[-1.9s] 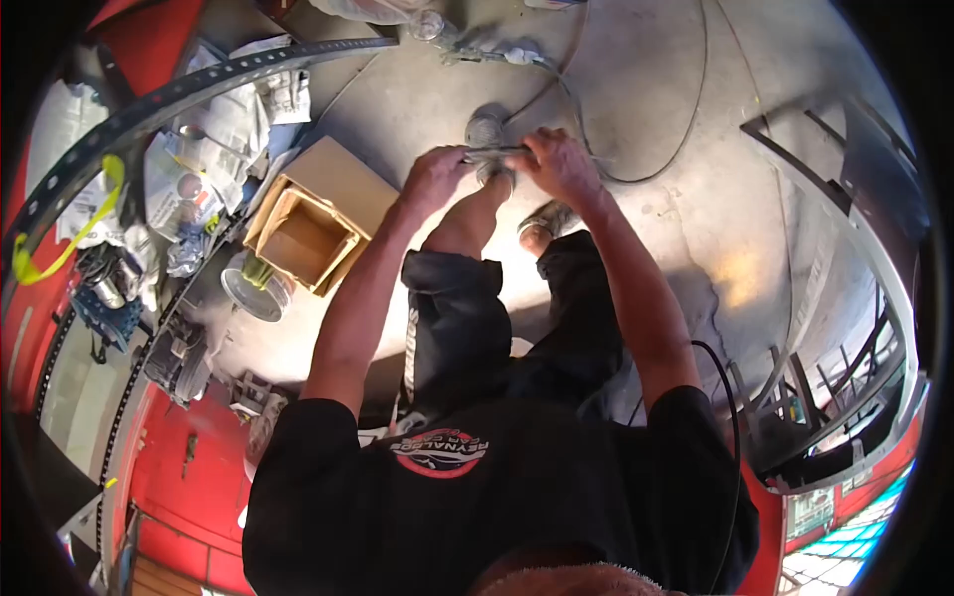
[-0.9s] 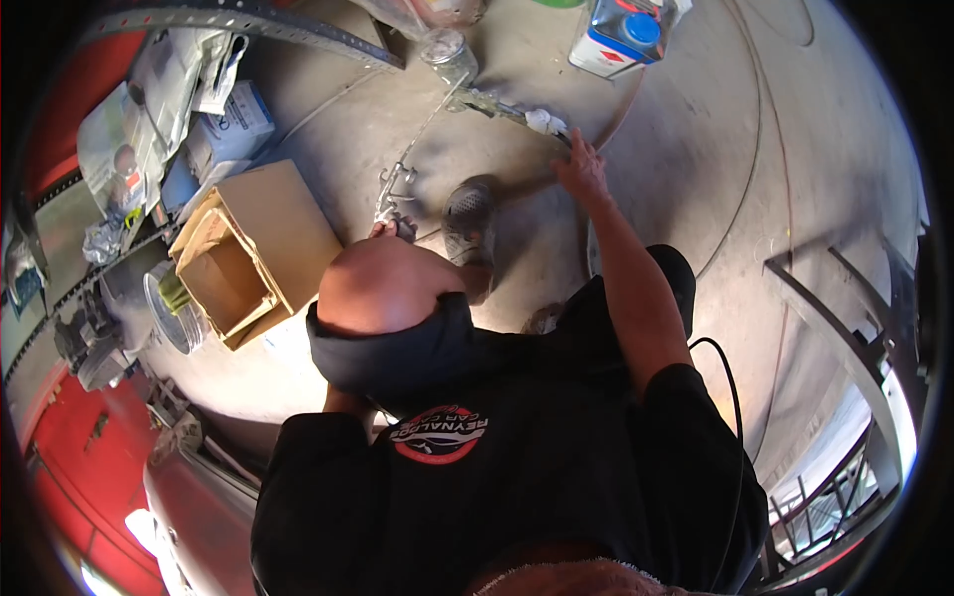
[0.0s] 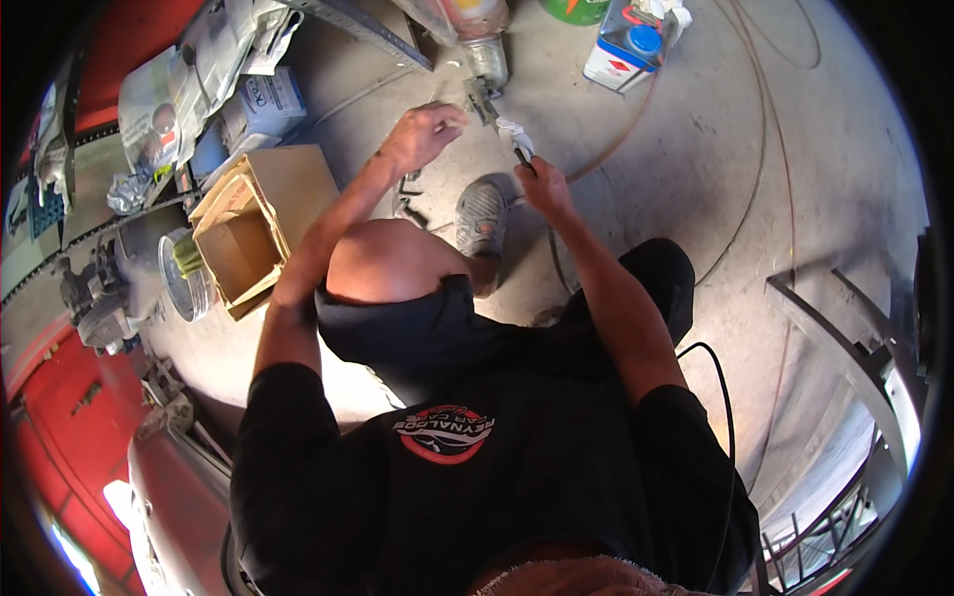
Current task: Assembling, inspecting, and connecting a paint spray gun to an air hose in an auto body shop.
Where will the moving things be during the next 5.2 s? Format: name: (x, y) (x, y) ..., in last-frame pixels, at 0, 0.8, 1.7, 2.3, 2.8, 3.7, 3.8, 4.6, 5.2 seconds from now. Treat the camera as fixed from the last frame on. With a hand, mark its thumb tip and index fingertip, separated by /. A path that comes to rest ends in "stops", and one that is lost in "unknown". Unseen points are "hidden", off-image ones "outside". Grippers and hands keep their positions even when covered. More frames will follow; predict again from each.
metal paint spray gun with cup: (481, 83) (484, 88) (488, 102) stops
long rubber air hose: (550, 231) (539, 224) (523, 228) (517, 236) (523, 239) (527, 214) (527, 214) (546, 216) (544, 207)
white cloth strip: (514, 136) (528, 150) (513, 175) (503, 180) (506, 184) (521, 177) (521, 176) (539, 172) (534, 155)
left hand: (458, 132)/(463, 123) (515, 144)/(518, 140) (505, 164)/(508, 164) (502, 166)/(502, 167) (509, 169)/(515, 170) (519, 164)/(519, 164) (517, 163)/(518, 165) (508, 155)/(516, 148) (514, 156)/(520, 142)
right hand: (518, 167)/(528, 172) (527, 154)/(541, 139) (519, 168)/(521, 162) (516, 170)/(523, 164) (517, 185)/(517, 183) (519, 185)/(520, 188) (517, 184)/(518, 186) (553, 179)/(552, 185) (534, 169)/(540, 171)

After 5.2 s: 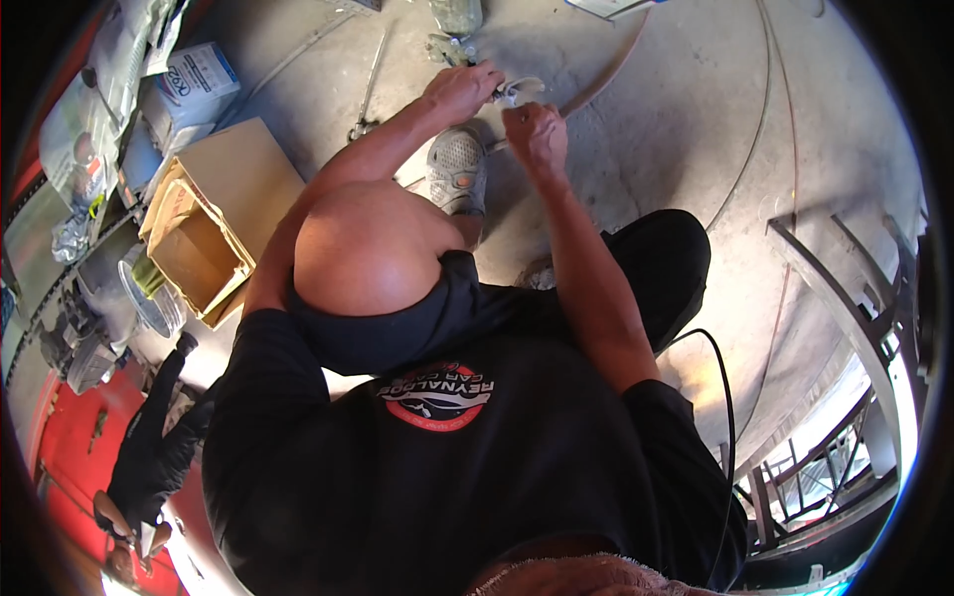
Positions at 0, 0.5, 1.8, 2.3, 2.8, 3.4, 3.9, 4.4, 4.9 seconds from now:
long rubber air hose: (534, 156) (536, 159) (560, 168) (552, 188) (523, 159) (523, 165) (526, 177) (541, 207) (529, 184)
white cloth strip: (516, 95) (523, 92) (527, 81) (513, 80) (499, 78) (500, 72) (491, 74) (499, 69) (499, 80)
left hand: (492, 98)/(497, 81) (492, 96)/(498, 81) (499, 95)/(502, 80) (490, 94)/(489, 80) (497, 112)/(488, 106) (488, 103)/(482, 96) (495, 113)/(485, 100) (492, 111)/(484, 102) (488, 114)/(483, 111)
right hand: (517, 112)/(524, 112) (513, 113)/(517, 118) (524, 109)/(532, 105) (512, 109)/(513, 107) (499, 110)/(502, 115) (493, 105)/(496, 108) (501, 111)/(505, 113) (503, 111)/(504, 113) (502, 120)/(518, 98)

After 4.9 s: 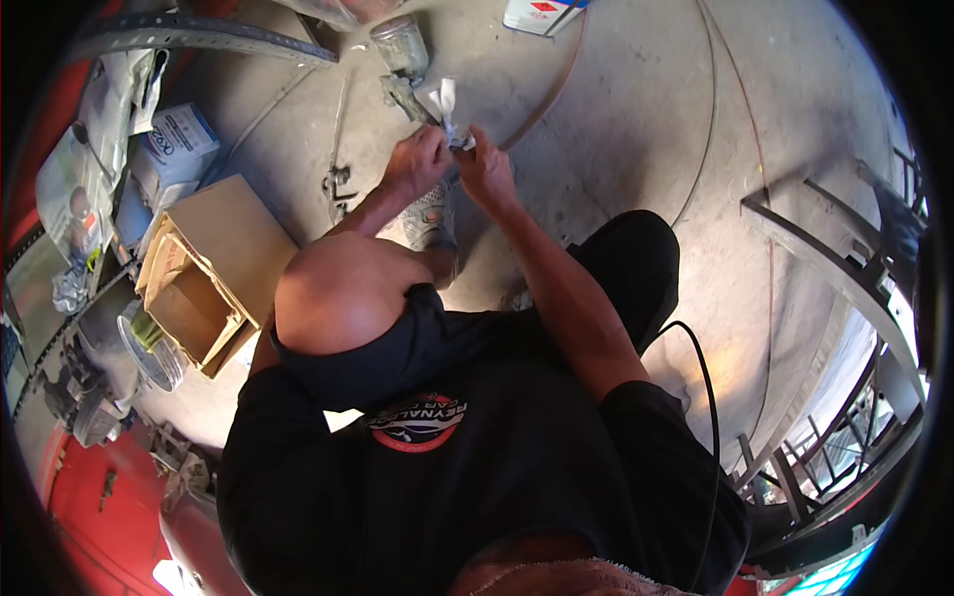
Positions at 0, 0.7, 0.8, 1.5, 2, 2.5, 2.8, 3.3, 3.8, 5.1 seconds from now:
long rubber air hose: (492, 209) (488, 210) (488, 216) (487, 211) (486, 213) (485, 214) (487, 219) (487, 223) (496, 236) (489, 248)
white cloth strip: (449, 113) (444, 130) (442, 137) (441, 130) (441, 139) (432, 140) (443, 149) (428, 153) (432, 134) (449, 140)
left hand: (442, 148)/(437, 145) (437, 156)/(434, 150) (436, 164)/(435, 161) (434, 156)/(433, 153) (425, 155)/(423, 149) (418, 158)/(420, 156) (436, 171)/(436, 166) (410, 163)/(404, 146) (390, 171)/(389, 163) (395, 173)/(392, 168)
right hand: (457, 151)/(470, 128) (454, 157)/(470, 128) (453, 163)/(469, 133) (450, 156)/(474, 123) (448, 163)/(476, 128) (449, 158)/(474, 123) (454, 166)/(478, 130) (447, 170)/(465, 138) (447, 154)/(459, 131) (433, 174)/(449, 148)

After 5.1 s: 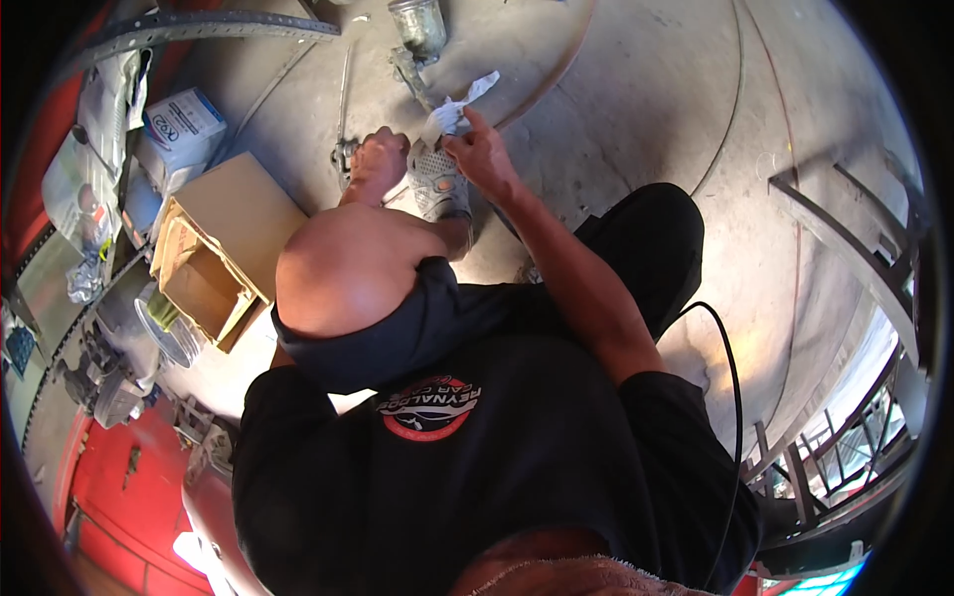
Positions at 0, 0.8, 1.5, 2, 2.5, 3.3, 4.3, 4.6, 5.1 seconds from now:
metal paint spray gun with cup: (411, 57) (412, 59) (414, 64) (416, 71) (411, 69) (417, 71) (423, 68) (426, 63) (395, 23)
long rubber air hose: (502, 218) (509, 217) (508, 223) (499, 225) (496, 223) (520, 209) (500, 186) (502, 186) (554, 192)
white cloth strip: (459, 107) (465, 108) (465, 115) (455, 135) (451, 131) (463, 140) (506, 75) stops
left hand: (405, 143)/(402, 138) (445, 118)/(441, 107) (427, 150)/(438, 135) (415, 184)/(436, 178) (417, 138)/(439, 117) (449, 133)/(450, 120) (435, 119)/(444, 99) (436, 116)/(445, 103) (434, 100)/(439, 77)
right hand: (443, 143)/(459, 115) (450, 145)/(472, 112) (459, 147)/(479, 108) (455, 155)/(461, 121) (448, 162)/(442, 139) (482, 158)/(477, 151) (441, 147)/(454, 119) (450, 143)/(464, 122) (470, 130)/(482, 109)

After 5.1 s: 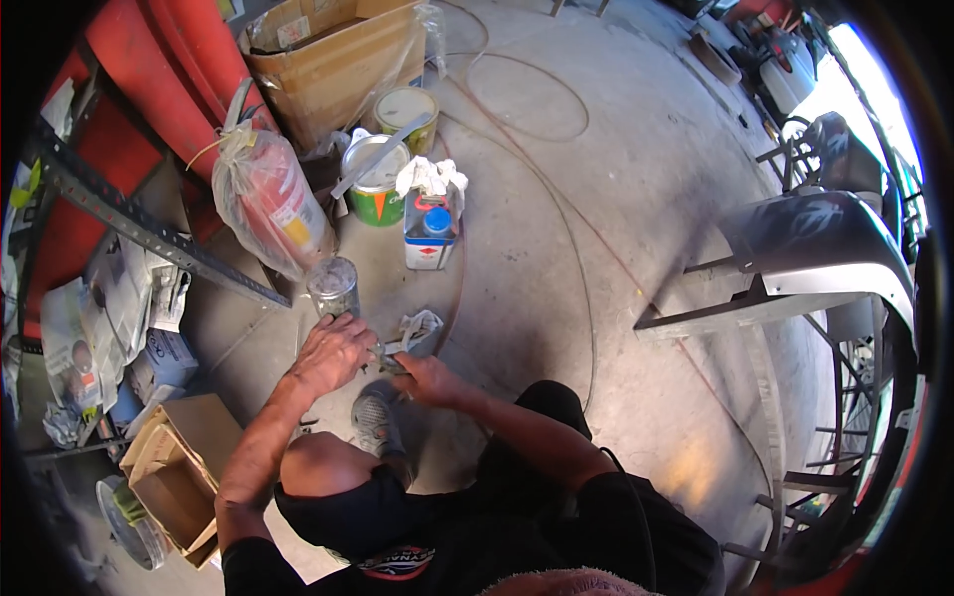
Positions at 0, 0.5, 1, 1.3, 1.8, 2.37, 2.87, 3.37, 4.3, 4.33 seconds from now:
metal paint spray gun with cup: (340, 305) (384, 300) (451, 259) (479, 236) (468, 253) (471, 263) (601, 166) (698, 162) (465, 257) (466, 259)
long rubber air hose: (462, 413) (472, 419) (467, 390) (449, 422) (448, 424) (439, 415) (486, 371) (484, 319) (463, 443) (460, 442)
left hand: (369, 360)/(370, 345) (396, 362)/(406, 346) (426, 340)/(414, 326) (439, 378)/(436, 365) (452, 393)/(463, 389) (453, 393)/(456, 385) (474, 421)/(467, 423) (362, 379)/(379, 395) (432, 321)/(440, 288) (432, 321)/(444, 282)
right hand: (395, 381)/(400, 365) (389, 369)/(389, 347) (421, 316)/(421, 309) (442, 282)/(430, 274) (426, 303)/(423, 290) (434, 294)/(429, 285) (566, 156)/(559, 147) (650, 159)/(652, 151) (437, 319)/(432, 317) (434, 327)/(430, 326)

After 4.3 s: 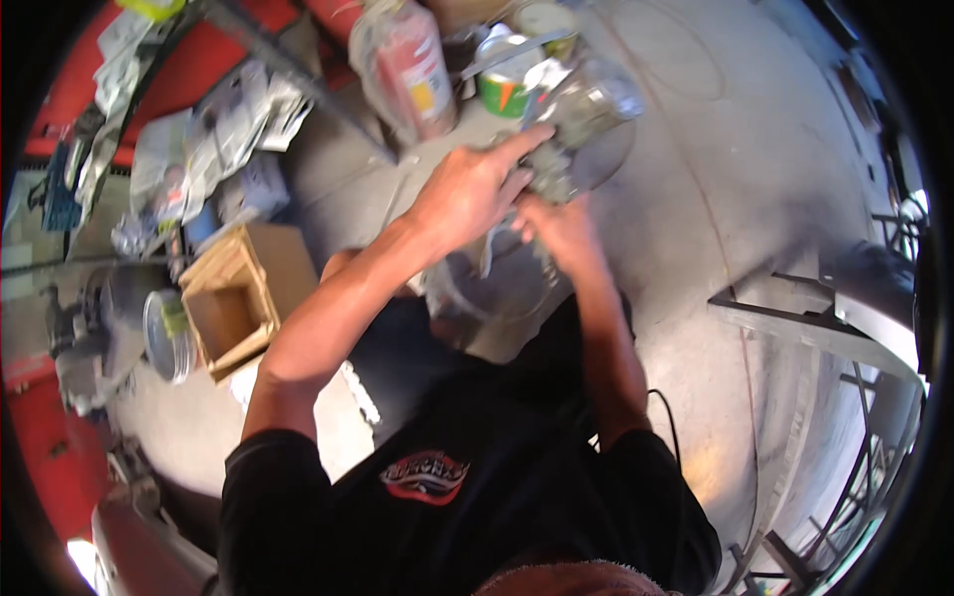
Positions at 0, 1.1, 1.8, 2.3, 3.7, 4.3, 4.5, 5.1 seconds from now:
metal paint spray gun with cup: (560, 146) (463, 147) (458, 159) (465, 155) (474, 208) (467, 195) (473, 197) (514, 158)
long rubber air hose: (507, 313) (452, 295) (464, 291) (458, 295) (477, 319) (481, 301) (482, 300) (501, 276)
left hand: (516, 186)/(535, 156) (459, 194)/(458, 161) (473, 206)/(463, 176) (470, 200)/(466, 165) (485, 229)/(478, 199) (487, 228)/(480, 197) (492, 234)/(487, 203) (504, 223)/(496, 192)
right hand: (517, 200)/(514, 198) (503, 252)/(510, 248) (519, 257)/(529, 256) (516, 258)/(511, 264) (539, 291)/(545, 286) (546, 278)/(537, 283) (519, 273)/(523, 260) (487, 238)/(510, 202)

